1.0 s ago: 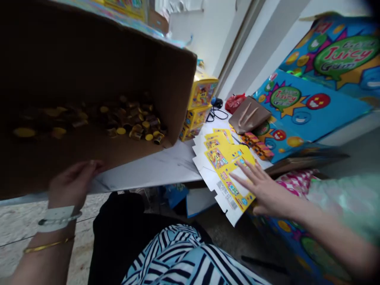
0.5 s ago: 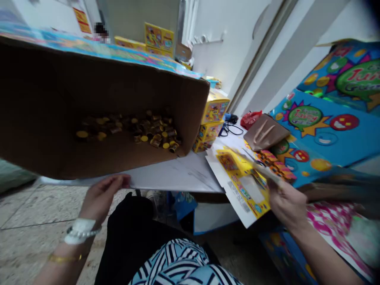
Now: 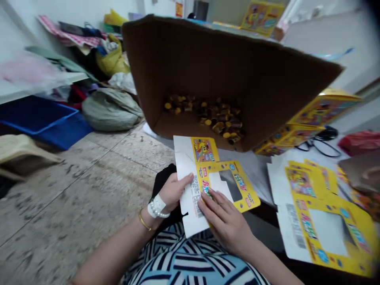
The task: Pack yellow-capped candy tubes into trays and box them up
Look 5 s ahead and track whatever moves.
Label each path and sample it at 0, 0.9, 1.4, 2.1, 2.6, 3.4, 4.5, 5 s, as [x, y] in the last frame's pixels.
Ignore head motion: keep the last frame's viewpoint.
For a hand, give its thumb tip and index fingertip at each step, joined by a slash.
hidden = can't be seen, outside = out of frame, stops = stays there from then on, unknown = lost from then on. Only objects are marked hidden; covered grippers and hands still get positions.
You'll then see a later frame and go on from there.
yellow printed display carton: [213, 182] [130, 202] [134, 203] [169, 211] [174, 210] [150, 196] [148, 186] [172, 193]
left hand: [198, 175]/[201, 175] [97, 195]/[111, 190] [112, 186]/[107, 184] [140, 184]/[146, 183] unknown
right hand: [209, 227]/[199, 206] [136, 182]/[141, 162] [133, 179]/[139, 155] [164, 187]/[149, 180] [170, 182]/[167, 177] [165, 173]/[163, 170] [166, 160]/[175, 159] [158, 169]/[149, 171]

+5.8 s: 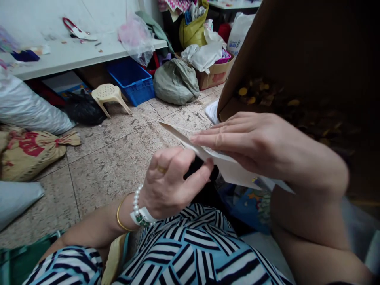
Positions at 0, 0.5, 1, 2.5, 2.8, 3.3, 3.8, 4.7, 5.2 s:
yellow printed display carton: [223, 162] [207, 169] [208, 189] [210, 178] [200, 175] [210, 179] [206, 181] [202, 184] [198, 185]
left hand: [203, 180]/[212, 167] [197, 178]/[199, 172] [191, 209]/[191, 210] [209, 210]/[208, 192] [217, 148]/[221, 153] [206, 173]/[221, 160] [210, 176]/[220, 170] [210, 176]/[220, 161] [207, 176]/[209, 171]
right hand: [214, 150]/[195, 142] [197, 149]/[188, 145] [198, 156]/[209, 168] [224, 184]/[224, 184] [220, 181]/[217, 178] [224, 186]/[218, 176] [244, 185]/[233, 183] [223, 178]/[223, 179] [211, 187]/[218, 156]

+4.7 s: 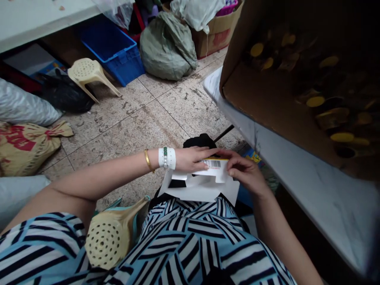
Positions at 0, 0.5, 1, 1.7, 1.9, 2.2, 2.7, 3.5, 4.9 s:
yellow printed display carton: [201, 178] [196, 178] [196, 179] [199, 178] [201, 176] [201, 175] [199, 175] [201, 174] [207, 172]
left hand: [210, 170]/[222, 150] [206, 168]/[209, 160] [179, 165]/[185, 147] [187, 171]/[172, 151] [185, 167]/[173, 149] [182, 173]/[178, 154] [200, 202]/[196, 181] [195, 188]/[192, 174] [194, 176]/[177, 151]
right hand: [225, 171]/[226, 172] [212, 180]/[220, 144] [214, 178]/[215, 144] [210, 178]/[213, 148] [228, 210]/[220, 158] [217, 179]/[220, 179] [208, 194]/[204, 173] [211, 187]/[208, 177] [216, 175]/[230, 153]

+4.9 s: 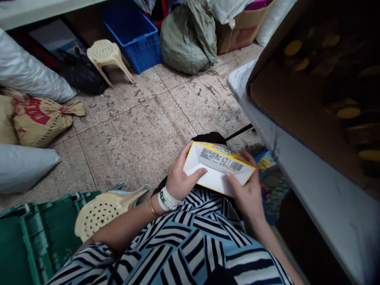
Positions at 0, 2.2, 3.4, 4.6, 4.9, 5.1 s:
yellow printed display carton: [218, 168] [208, 165] [292, 108] [319, 124] outside [355, 160]
yellow-capped candy tube: hidden hidden hidden hidden outside [379, 91]
left hand: [205, 169]/[191, 142] [182, 142]/[211, 135] [257, 121]/[324, 79] [313, 185]/[281, 140] outside/[331, 162] outside/[331, 188]
right hand: [228, 172]/[244, 152] [212, 158]/[236, 130] [311, 118]/[319, 86] [351, 79]/[348, 84] outside [379, 101]/[360, 92]

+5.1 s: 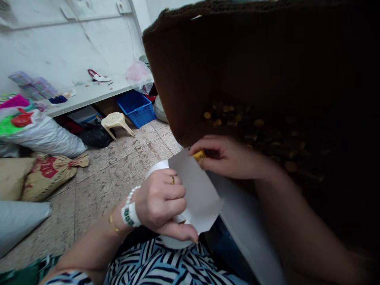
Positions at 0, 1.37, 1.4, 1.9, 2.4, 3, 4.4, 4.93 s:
yellow printed display carton: [191, 196] [194, 179] [194, 178] [200, 176] [201, 172] [188, 183] [193, 177] [189, 180]
yellow-capped candy tube: [198, 156] [193, 154] [194, 153] [198, 151] [202, 149] [189, 153] [192, 152] [192, 155]
yellow-capped candy tube: hidden [244, 146] [243, 144] [204, 168] [204, 156] [191, 161] [195, 159] [195, 162]
yellow-capped candy tube: hidden hidden hidden hidden hidden [198, 177] [193, 168] [195, 174]
left hand: [203, 241]/[171, 217] [185, 186]/[170, 183] [185, 187]/[170, 182] [186, 154]/[170, 167] [197, 165]/[180, 172] [191, 176]/[172, 179] [189, 169]/[172, 177] [191, 170]/[173, 177]
right hand: [200, 161]/[190, 157] [241, 147]/[238, 144] [240, 146]/[237, 143] [206, 173]/[202, 168] [246, 147]/[249, 145] [206, 178]/[203, 177] [231, 139]/[233, 139] [202, 174]/[202, 183]

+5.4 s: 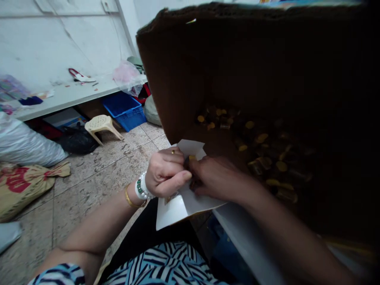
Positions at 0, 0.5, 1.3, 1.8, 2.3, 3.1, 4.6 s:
yellow printed display carton: [187, 188] [191, 187] [195, 187] [196, 189] [171, 188] [178, 184] [177, 193]
yellow-capped candy tube: [190, 162] [190, 161] [195, 160] [193, 162] [172, 159] [175, 157] [179, 160]
yellow-capped candy tube: [193, 170] [193, 170] [197, 169] [196, 171] [175, 168] [178, 166] hidden
yellow-capped candy tube: [194, 180] [196, 180] [200, 179] [199, 181] [178, 179] [181, 174] hidden
yellow-capped candy tube: hidden hidden [201, 190] [200, 191] [194, 188] [183, 184] hidden
yellow-capped candy tube: hidden hidden hidden [221, 144] [192, 200] [186, 194] [189, 203]
left hand: [189, 176]/[171, 186] [186, 174]/[169, 185] [192, 179]/[175, 186] [193, 180]/[174, 188] [179, 192]/[155, 197] [171, 195]/[163, 193] [156, 217]/[155, 197]

